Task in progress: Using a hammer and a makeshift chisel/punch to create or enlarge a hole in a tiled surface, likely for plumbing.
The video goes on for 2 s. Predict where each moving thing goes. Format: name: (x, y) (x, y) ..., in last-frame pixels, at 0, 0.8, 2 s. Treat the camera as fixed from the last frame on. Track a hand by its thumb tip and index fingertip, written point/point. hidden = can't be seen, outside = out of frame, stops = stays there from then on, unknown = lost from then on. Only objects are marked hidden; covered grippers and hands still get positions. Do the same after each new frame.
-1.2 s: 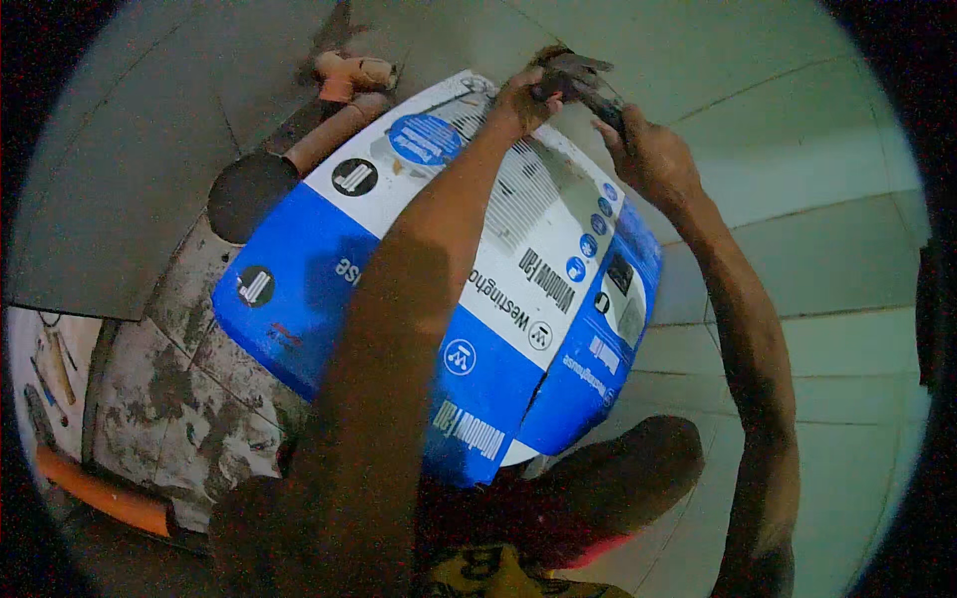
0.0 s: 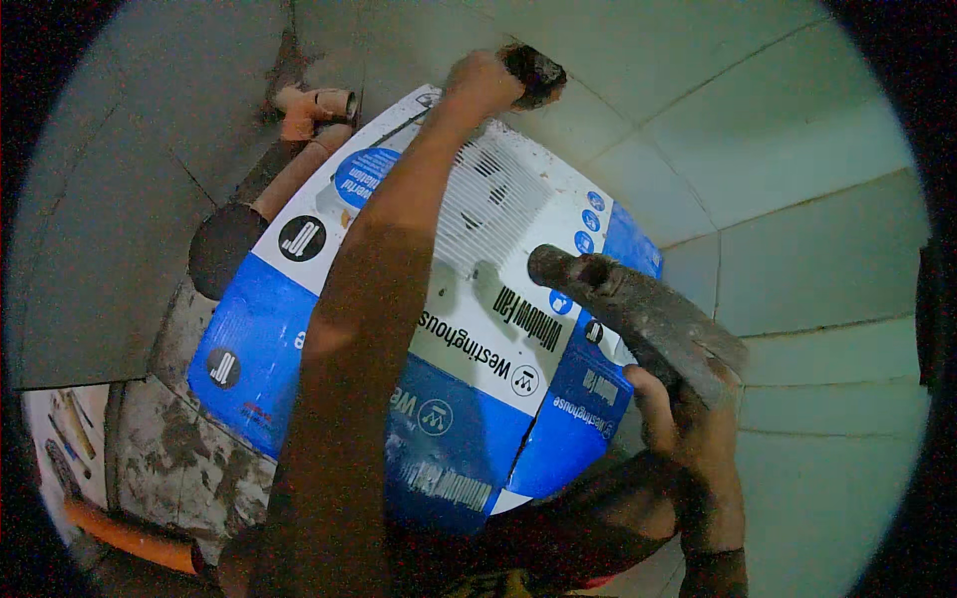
claw hammer: (650, 320) (595, 319) (627, 266)
left hand: (525, 82)/(503, 70) (487, 28)/(472, 24) (507, 47)/(502, 59)
right hand: (641, 382)/(653, 351) (587, 382)/(608, 347) (619, 331)/(643, 292)

